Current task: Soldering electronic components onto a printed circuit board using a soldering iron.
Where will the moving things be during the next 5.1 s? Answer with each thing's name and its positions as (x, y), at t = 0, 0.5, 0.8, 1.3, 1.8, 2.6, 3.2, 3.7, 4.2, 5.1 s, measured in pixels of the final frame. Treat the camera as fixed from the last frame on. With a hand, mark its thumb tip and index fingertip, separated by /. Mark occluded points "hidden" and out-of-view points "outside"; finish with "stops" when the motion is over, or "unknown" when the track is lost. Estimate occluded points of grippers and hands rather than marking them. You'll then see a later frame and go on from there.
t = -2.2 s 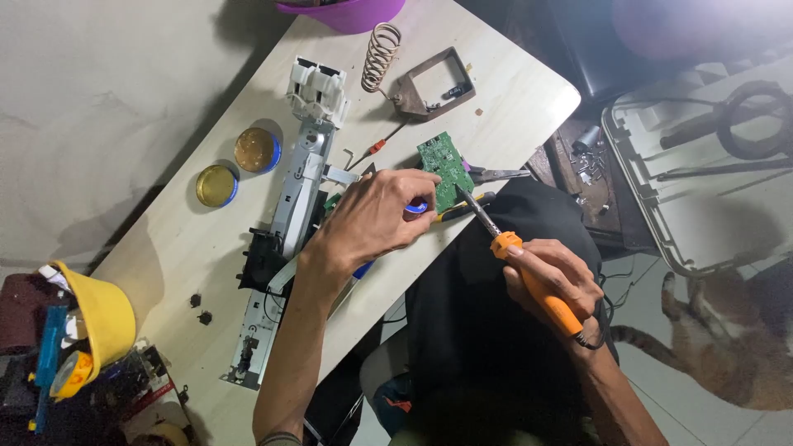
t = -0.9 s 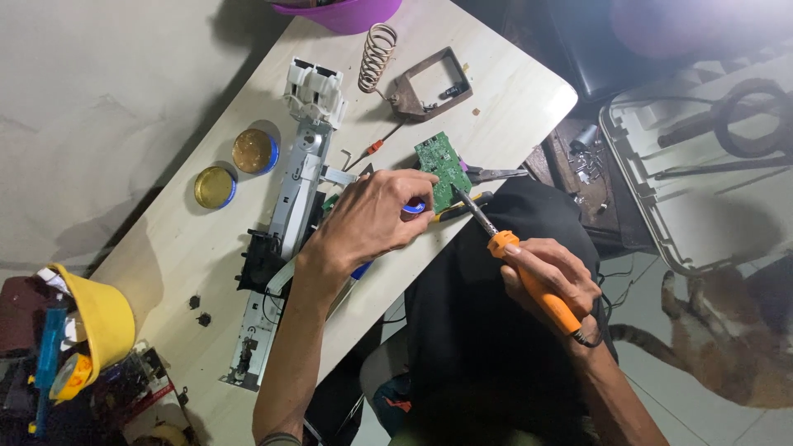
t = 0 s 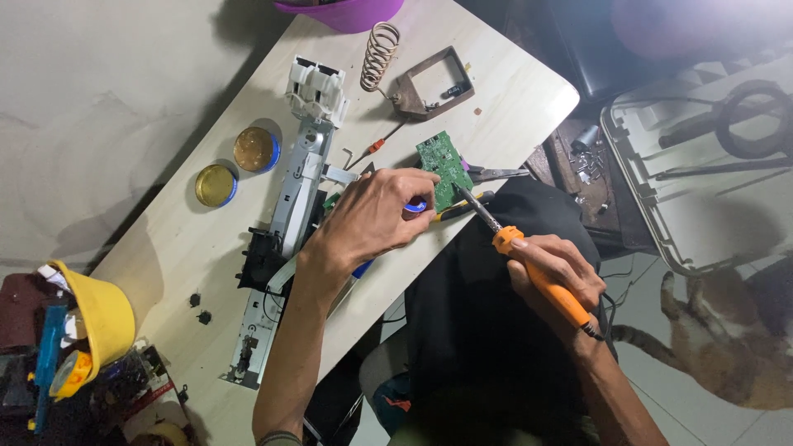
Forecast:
orange soldering iron: (530, 265) (561, 243) (561, 229) (563, 217) (566, 218) (540, 260) (573, 246) (562, 248) (570, 243) (555, 239)
blue solder wire spool: (415, 206) (414, 206) (415, 206) (415, 206) (415, 205) (416, 206) (417, 208) (417, 209) (418, 193) (427, 191)
left hand: (429, 213)/(436, 209) (428, 213)/(433, 212) (428, 212)/(433, 209) (428, 212)/(432, 212) (428, 212)/(436, 208) (426, 215)/(433, 211) (425, 215)/(427, 219) (423, 212)/(426, 215) (428, 192)/(431, 190) (440, 186)/(440, 187)
right hand: (513, 270)/(524, 256) (553, 241)/(558, 225) (553, 223)/(558, 215) (554, 210)/(557, 199) (563, 209)/(560, 197) (523, 249)/(540, 235) (568, 243)/(575, 224) (558, 252)/(565, 226) (568, 239)/(572, 220) (541, 236)/(554, 219)

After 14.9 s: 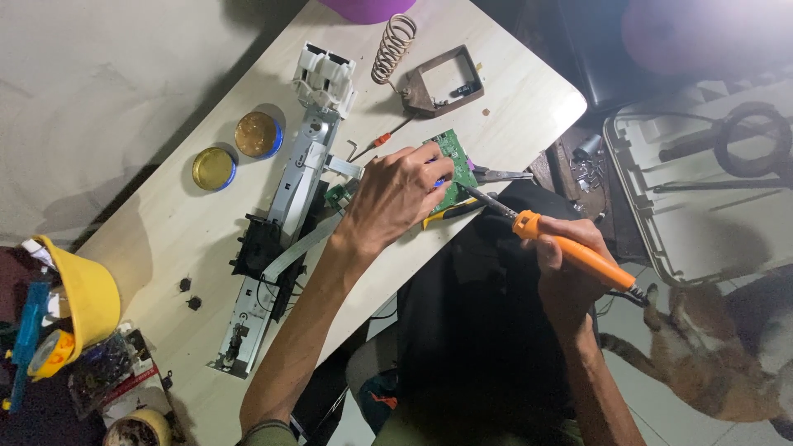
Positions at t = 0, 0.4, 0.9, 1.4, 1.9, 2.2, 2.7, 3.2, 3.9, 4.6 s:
orange soldering iron: (554, 240) (541, 256) (529, 265) (534, 264) (536, 262) (537, 260) (538, 259) (541, 256) stops
right hand: (539, 237)/(552, 224) (523, 245)/(542, 233) (514, 260)/(525, 245) (516, 257)/(531, 242) (517, 254)/(534, 237) (516, 250)/(536, 233) (520, 253)/(539, 243) (526, 250)/(543, 239) (529, 247)/(549, 235) (532, 252)/(551, 244)

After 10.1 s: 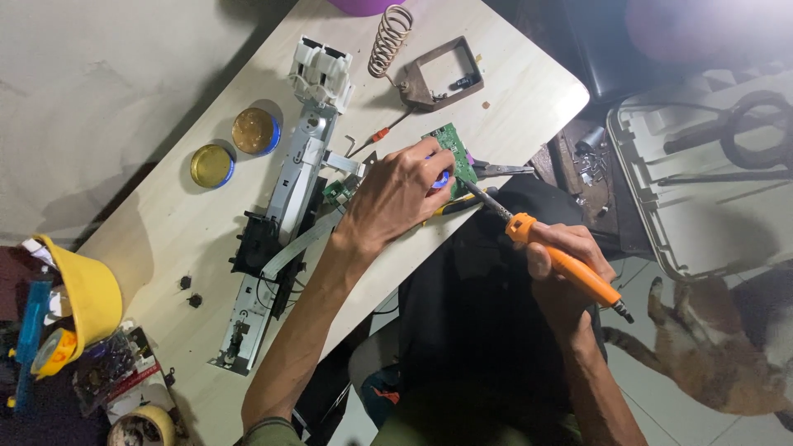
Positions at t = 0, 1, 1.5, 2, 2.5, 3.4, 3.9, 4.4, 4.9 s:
right hand: (532, 243)/(550, 239) (536, 242)/(551, 230) (536, 241)/(551, 227) (541, 244)/(557, 225) stops

